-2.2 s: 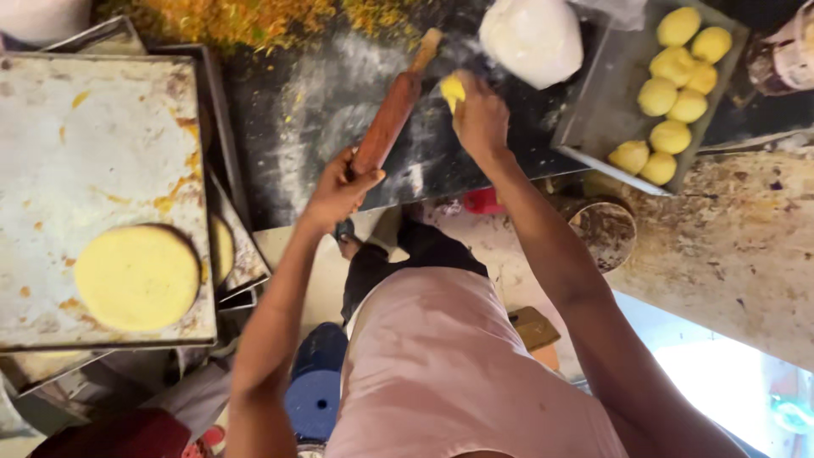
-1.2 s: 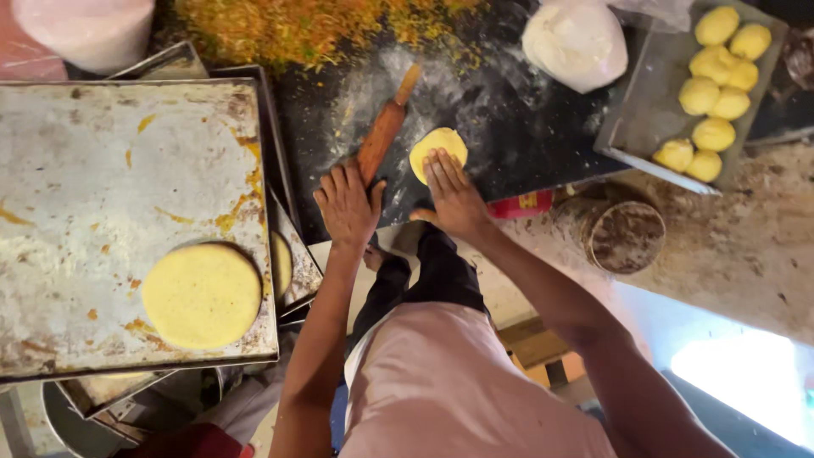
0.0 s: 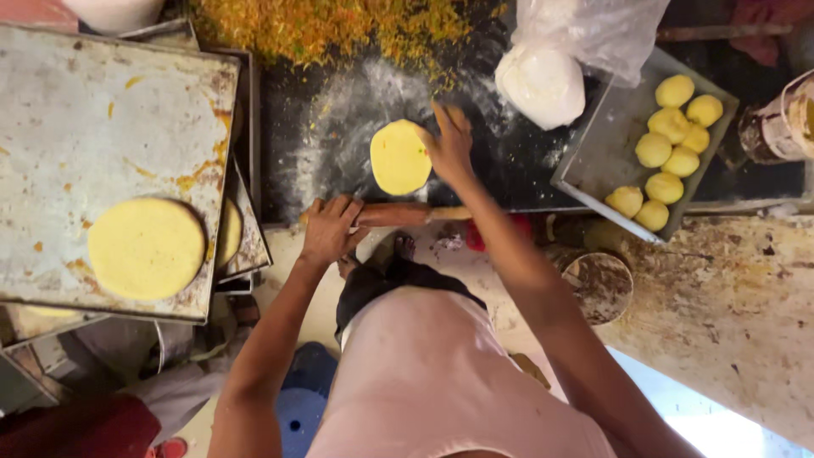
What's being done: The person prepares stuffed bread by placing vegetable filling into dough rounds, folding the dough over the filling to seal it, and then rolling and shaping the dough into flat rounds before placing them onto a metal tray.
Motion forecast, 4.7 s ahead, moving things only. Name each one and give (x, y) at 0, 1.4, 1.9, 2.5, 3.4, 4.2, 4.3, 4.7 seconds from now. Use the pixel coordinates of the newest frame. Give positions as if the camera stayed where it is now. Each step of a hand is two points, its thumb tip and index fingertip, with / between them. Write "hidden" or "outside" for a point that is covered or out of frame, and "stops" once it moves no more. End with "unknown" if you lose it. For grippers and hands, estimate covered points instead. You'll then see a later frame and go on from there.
wooden rolling pin: (385, 215) (388, 185) (316, 134) (256, 156) (397, 130) (390, 169) (390, 169) (388, 213)
yellow dough piece: (401, 158) (391, 149) (377, 162) (399, 151) (399, 151) (398, 170) (397, 167) (421, 139)
left hand: (368, 233)/(362, 207) (372, 199)/(351, 174) (324, 157)/(296, 154) (276, 190)/(258, 176) (378, 132)/(359, 109) (372, 184)/(352, 141) (373, 186)/(351, 142) (357, 216)/(353, 183)
right hand: (419, 141)/(433, 115) (430, 165)/(437, 154) (374, 138)/(383, 126) (336, 72)/(343, 58) (441, 84)/(442, 72) (426, 168)/(431, 150) (410, 177)/(421, 153) (424, 107)/(425, 94)

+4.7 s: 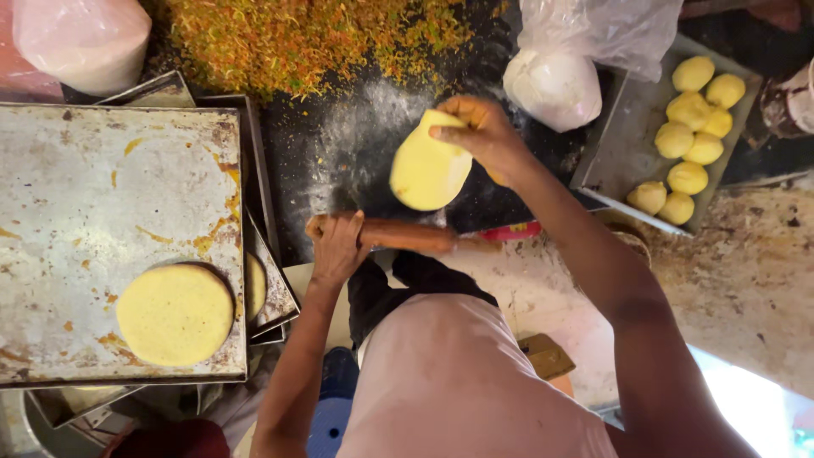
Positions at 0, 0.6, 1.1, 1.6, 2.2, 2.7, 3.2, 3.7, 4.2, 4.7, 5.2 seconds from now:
wooden rolling pin: (402, 235) (412, 264) (412, 261) (403, 217) (394, 108) (405, 213) (318, 175) (367, 187) (401, 112) (402, 204) (398, 198)
yellow dough piece: (430, 163) (406, 157) (403, 154) (399, 160) (399, 160) (399, 160) (397, 184) (398, 163) (398, 163) (400, 213) (399, 175)
left hand: (370, 242)/(361, 210) (383, 275)/(370, 244) (388, 272)/(372, 242) (379, 239)/(360, 209) (366, 87)/(345, 78) (384, 228)/(361, 202) (323, 210)/(298, 213) (360, 217)/(331, 205) (377, 88)/(342, 71) (376, 220)/(355, 196) (380, 216)/(348, 189)
right hand: (432, 135)/(431, 120) (415, 153)/(406, 139) (363, 199)/(345, 165) (383, 125)/(376, 103) (422, 58)/(430, 60) (452, 180)/(456, 169) (398, 164)/(399, 150) (454, 166)/(457, 152) (449, 62)/(450, 59) (451, 194)/(447, 169) (420, 173)/(413, 159)

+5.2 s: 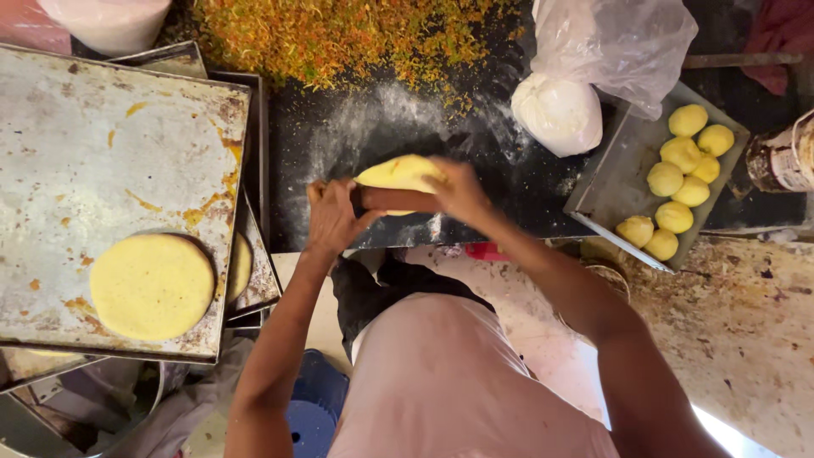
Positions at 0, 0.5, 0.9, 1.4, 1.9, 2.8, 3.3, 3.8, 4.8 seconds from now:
wooden rolling pin: (397, 200) (406, 264) (401, 256) (399, 133) (395, 193) (398, 213) (487, 148) (499, 151) (499, 151)
yellow dough piece: (399, 178) (417, 165) (394, 171) (394, 171) (394, 171) (394, 171) (381, 159) (389, 167) (256, 147)
left hand: (378, 214)/(350, 184) (381, 273)/(372, 255) (382, 258)/(364, 239) (361, 82)/(343, 79) (372, 182)/(338, 166) (377, 206)/(363, 185) (385, 133)/(371, 92) (383, 149)/(380, 131) (230, 135)/(220, 105)
right hand: (422, 175)/(417, 161) (428, 151)/(413, 130) (445, 177)/(446, 157) (446, 84)/(448, 82) (443, 166)/(443, 162) (432, 215)/(446, 198) (497, 177)/(523, 171) (585, 32)/(587, 20) (542, 85)/(557, 65)

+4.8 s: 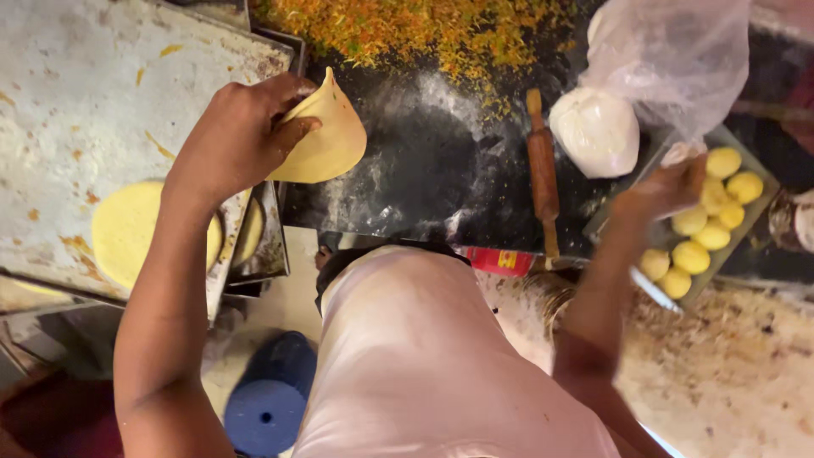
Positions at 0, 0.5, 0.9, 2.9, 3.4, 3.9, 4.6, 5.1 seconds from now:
yellow dough piece: (318, 134) (399, 164) (405, 189) stops
handful of vegetable filling: hidden hidden hidden hidden (429, 16) (463, 65) (396, 162) (408, 168)
left hand: (315, 128)/(312, 94) (386, 170)/(402, 147) (369, 246)/(388, 225) (397, 3)/outside (353, 34)/(355, 14) (366, 131)/(382, 110) (362, 139)/(392, 133) (392, 143)/(402, 133)
right hand: (615, 133)/(636, 116) (423, 176)/(438, 131) (457, 235)/(443, 215) (396, 15)/(403, 6) (422, 26)/(442, 6) (482, 47)/(466, 38) (385, 192)/(388, 151) (429, 153)/(425, 137)

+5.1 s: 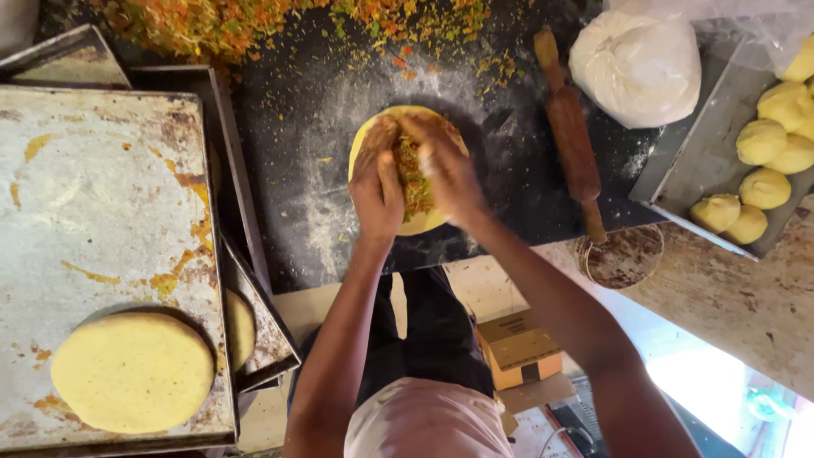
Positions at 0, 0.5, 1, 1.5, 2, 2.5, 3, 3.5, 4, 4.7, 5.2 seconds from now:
yellow dough piece: (410, 170) (410, 170) (410, 170) (410, 170) (410, 170) (410, 170) (410, 170) (411, 165) (414, 163) (410, 157) (343, 172)
handful of vegetable filling: (411, 172) (414, 157) (414, 171) (418, 162) (414, 164) (414, 164) (414, 164) (411, 168) (414, 165) (409, 156) (336, 173)
left hand: (382, 149)/(388, 123) (364, 158)/(384, 122) (381, 152)/(395, 127) (387, 154)/(392, 123) outside outside (354, 211)/(343, 200) (379, 202)/(367, 204) (383, 186)/(383, 175) (361, 177)/(362, 169) (217, 322)/(171, 330)
right hand: (432, 140)/(419, 114) (460, 30)/(454, 5) (437, 155)/(423, 128) (438, 138)/(431, 115) unknown

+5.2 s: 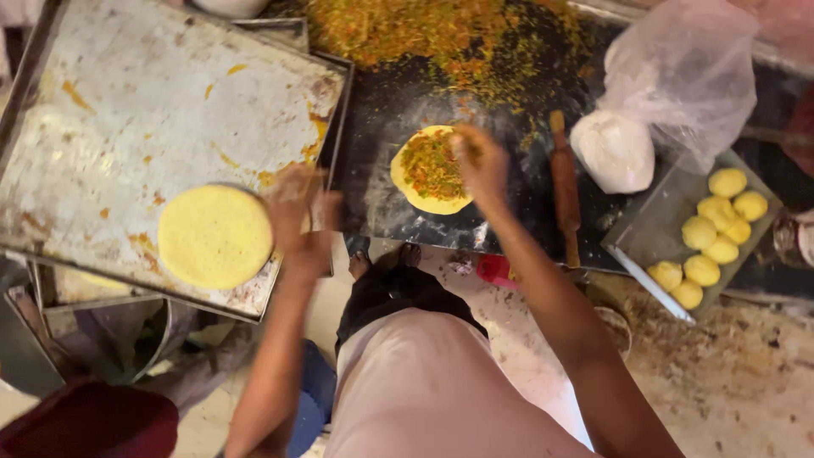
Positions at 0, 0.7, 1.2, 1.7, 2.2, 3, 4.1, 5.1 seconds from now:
metal baking tray with one dough round: (168, 150) (168, 116) (191, 123) (163, 86) (427, 119) (486, 87) (512, 92) (435, 107)
metal baking tray with four dough rounds: hidden hidden hidden hidden (170, 138) (170, 138) (120, 177) (78, 274)
left hand: (318, 201)/(296, 183) (65, 227)/(21, 266) (38, 183)/(30, 183) outside (259, 166)/(263, 164) (293, 183)/(279, 171) (234, 180)/(261, 173) (346, 207)/(334, 200)
right hand: (453, 143)/(455, 130) (304, 113)/(331, 101) (313, 116)/(331, 100) (341, 102)/(355, 86) (603, 119)/(603, 109) (626, 141)/(611, 130) (635, 164)/(626, 140) (561, 116)/(540, 102)

